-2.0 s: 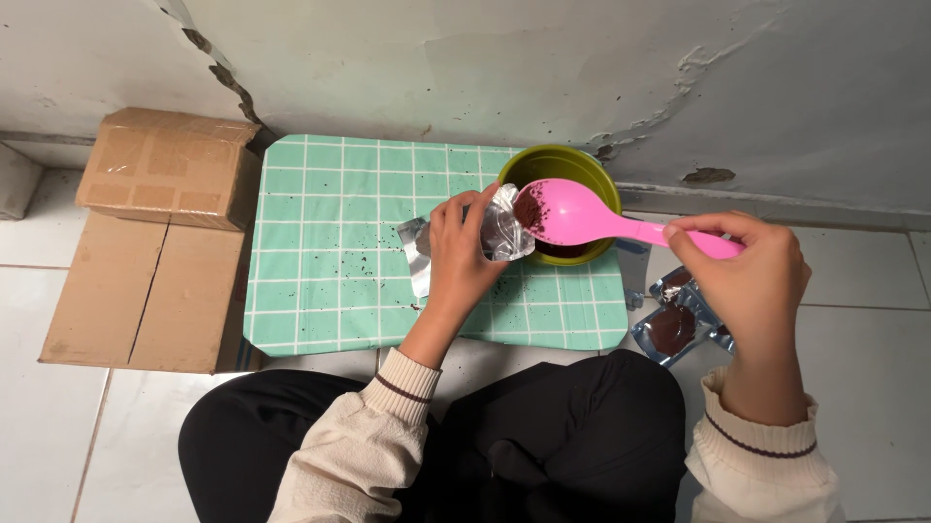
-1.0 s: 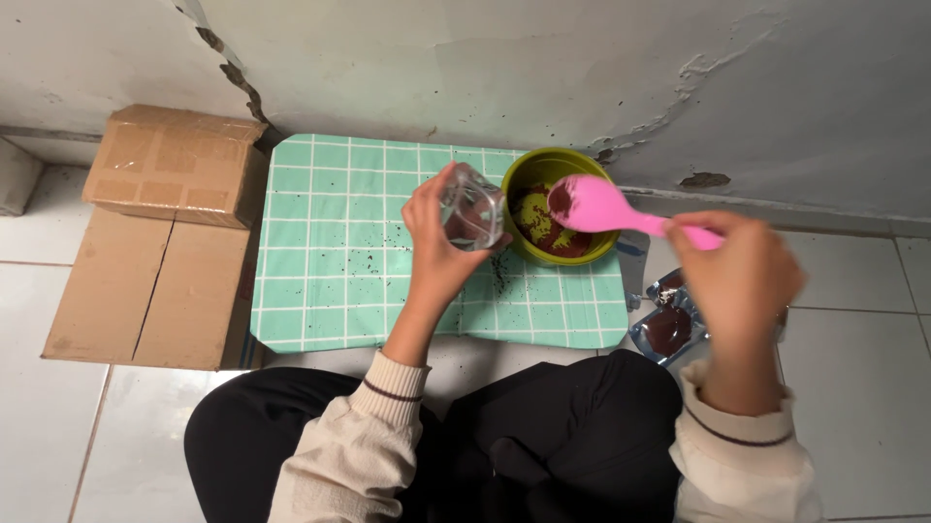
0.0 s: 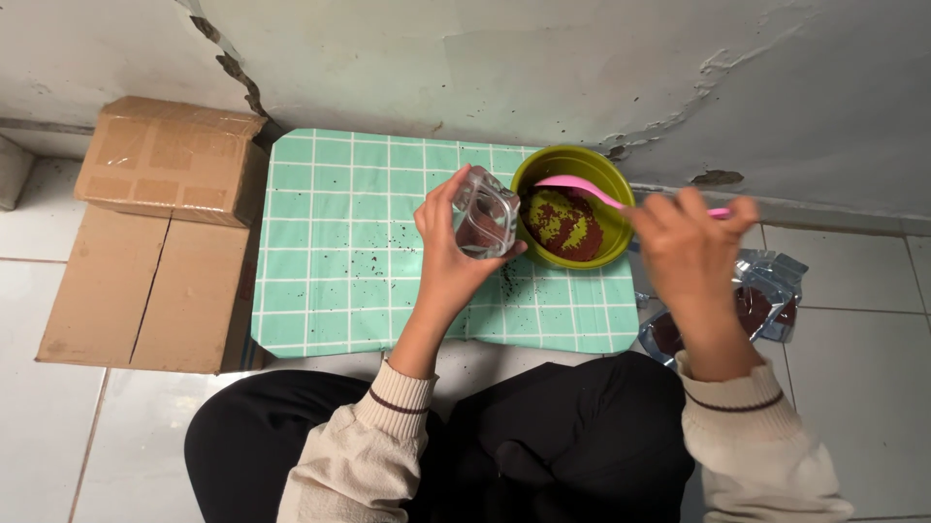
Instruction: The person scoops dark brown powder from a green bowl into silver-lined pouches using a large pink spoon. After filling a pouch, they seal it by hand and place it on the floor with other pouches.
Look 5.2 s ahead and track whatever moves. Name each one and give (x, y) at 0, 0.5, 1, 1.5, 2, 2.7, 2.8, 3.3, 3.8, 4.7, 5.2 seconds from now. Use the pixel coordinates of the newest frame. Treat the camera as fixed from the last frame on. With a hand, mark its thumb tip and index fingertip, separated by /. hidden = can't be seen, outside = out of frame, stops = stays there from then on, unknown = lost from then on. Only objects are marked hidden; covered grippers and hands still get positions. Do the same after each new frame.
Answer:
large pink spoon: (599, 192) (582, 195) (615, 203) (603, 229) (595, 227) (617, 218) (624, 216) (657, 217) (604, 221) (589, 238) (636, 217)
silver foil pouch: (484, 216) (493, 221) (490, 221) (495, 223) (492, 223) (490, 222) (492, 223) (495, 235) (497, 234) (506, 226) (499, 223)
left hand: (533, 249)/(466, 163) (540, 256)/(478, 169) (531, 255)/(477, 173) (539, 259)/(481, 171) (539, 260)/(479, 172) (537, 259)/(476, 169) (537, 258)/(479, 170) (509, 261)/(510, 189) (534, 255)/(497, 182) (525, 257)/(485, 180) (543, 247)/(479, 178)
right hand: (645, 211)/(634, 216) (609, 206)/(608, 218) (641, 166)/(649, 180) (648, 210)/(649, 198) (642, 228)/(641, 217) (663, 226)/(666, 215) (670, 225)/(673, 211) (723, 212)/(726, 210) (663, 207)/(664, 209) (656, 233)/(646, 274) (710, 223)/(710, 221)

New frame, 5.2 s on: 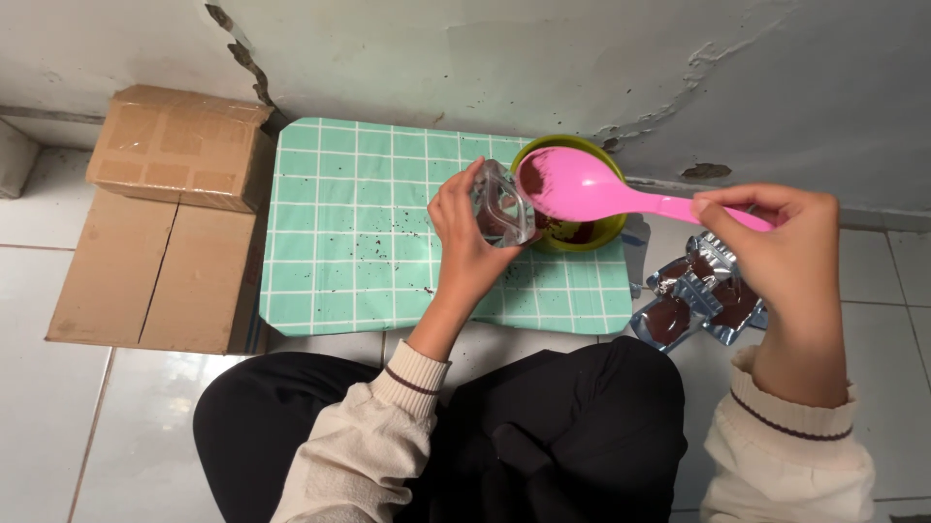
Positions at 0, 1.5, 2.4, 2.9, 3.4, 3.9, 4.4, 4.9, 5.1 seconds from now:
large pink spoon: (628, 199) (583, 223) (604, 217) (635, 210) (619, 220) (598, 222) (628, 206) (612, 210) (600, 203)
silver foil pouch: (499, 206) (486, 207) (490, 211) (489, 220) (488, 227) (500, 224) (503, 207) (478, 190) (479, 185)
left hand: (540, 230)/(480, 163) (534, 240)/(468, 155) (511, 236)/(484, 164) (501, 240)/(497, 175) (507, 252)/(504, 177) (528, 241)/(500, 172) (536, 228)/(489, 165) (518, 220)/(461, 148) (519, 213)/(465, 140)
right hand: (698, 203)/(698, 201) (624, 238)/(625, 236) (652, 239)/(654, 228) (693, 226)/(691, 221) (682, 229)/(681, 226) (669, 225)/(647, 252) (697, 216)/(698, 211) (658, 218)/(655, 218) (641, 214)/(635, 215)

